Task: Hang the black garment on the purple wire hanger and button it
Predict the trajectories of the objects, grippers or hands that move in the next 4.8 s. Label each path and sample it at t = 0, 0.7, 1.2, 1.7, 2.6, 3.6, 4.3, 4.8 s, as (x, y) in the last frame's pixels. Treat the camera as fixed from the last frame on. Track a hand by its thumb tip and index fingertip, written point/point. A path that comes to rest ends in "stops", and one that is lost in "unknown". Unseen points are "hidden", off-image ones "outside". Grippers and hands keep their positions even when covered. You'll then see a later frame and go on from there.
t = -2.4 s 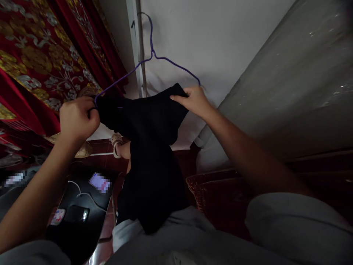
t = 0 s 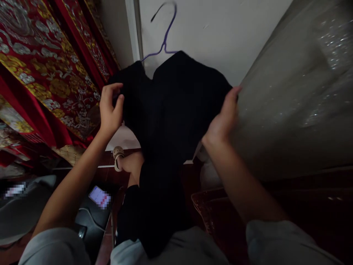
black garment: (165, 132) (143, 183) (149, 142) (159, 150) (151, 152) (154, 153) (148, 156) (152, 168)
purple wire hanger: (164, 53) (110, 142) hidden hidden (135, 100) stops
left hand: (125, 92)/(125, 86) (103, 154)/(112, 152) (121, 129)/(124, 110) (145, 149)/(144, 146) (151, 164)/(152, 164) (150, 131)/(147, 123) (102, 94)/(106, 102) (128, 139)/(124, 141)
right hand: (236, 100)/(215, 89) (166, 131)/(161, 129) unknown

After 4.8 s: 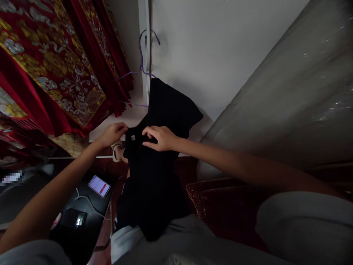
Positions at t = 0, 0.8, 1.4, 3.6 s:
black garment: (154, 158) (154, 172) (147, 161) (152, 166)
left hand: (130, 128)/(126, 131) (147, 141)/(145, 146) (116, 128)/(116, 126) (132, 136)/(135, 129)
right hand: (143, 144)/(143, 136) (156, 117)/(149, 118) (166, 111)/(165, 112) (173, 111)/(181, 117)

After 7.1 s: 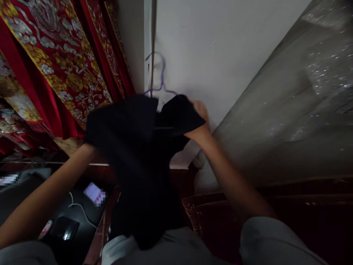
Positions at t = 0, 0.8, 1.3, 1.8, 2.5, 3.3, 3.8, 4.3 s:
black garment: (145, 155) (155, 155) (152, 146) (152, 145) (157, 152) (148, 152) (154, 176) (155, 176)
purple wire hanger: (162, 92) (155, 99) stops
left hand: (117, 117)/(125, 121) (150, 150)/(149, 150) (152, 164)/(150, 157) (158, 168)/(157, 171) (166, 106)/(161, 112) unknown
right hand: (176, 118)/(181, 105) (174, 127)/(183, 110) (153, 158)/(152, 159) (167, 101)/(168, 104) (162, 101)/(162, 108) (158, 143)/(158, 146) (147, 158)/(153, 142) (168, 138)/(172, 141)

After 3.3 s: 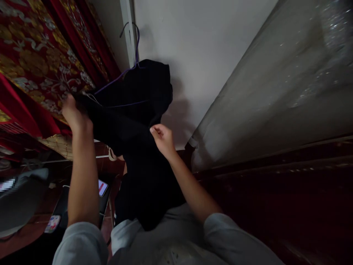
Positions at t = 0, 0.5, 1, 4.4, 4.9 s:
black garment: (141, 140) (148, 164) (150, 164) (143, 146) (148, 139)
purple wire hanger: (135, 75) (135, 75) (135, 75) (103, 90) (117, 83)
right hand: (150, 129)/(150, 132) (140, 147)/(145, 129) (158, 123)/(163, 125) unknown

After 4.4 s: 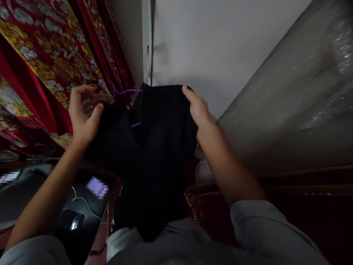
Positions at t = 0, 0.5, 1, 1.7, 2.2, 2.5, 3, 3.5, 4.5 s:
black garment: (152, 151) (155, 144) (157, 147) (148, 140) (145, 140) (146, 138) (153, 140) (150, 141) (148, 152)
purple wire hanger: (119, 94) (132, 89) (149, 83) (146, 88) stops
left hand: (105, 105)/(96, 95) (149, 139)/(150, 127) (151, 122)/(139, 118) (143, 155)/(143, 152) (151, 155)/(145, 155) (147, 153)/(134, 142) (155, 155)/(154, 153) (161, 164)/(166, 164) (105, 108)/(106, 118)

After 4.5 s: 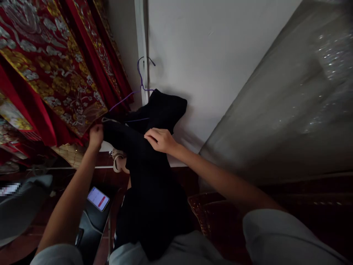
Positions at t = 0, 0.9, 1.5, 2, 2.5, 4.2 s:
black garment: (148, 162) (154, 181) (145, 172) (151, 175) (148, 172) (162, 157)
purple wire hanger: (141, 94) (141, 94) (141, 94) (141, 94) (153, 103) (80, 95)
left hand: (105, 119)/(106, 129) (152, 150)/(148, 158) (112, 148)/(114, 148) (119, 132)/(116, 136) (122, 118)/(125, 117) (113, 100)/(116, 109)
right hand: (146, 138)/(146, 141) (154, 154)/(156, 148) (156, 122)/(161, 124) (166, 129)/(173, 132) (162, 136)/(167, 137) (173, 130)/(151, 125)

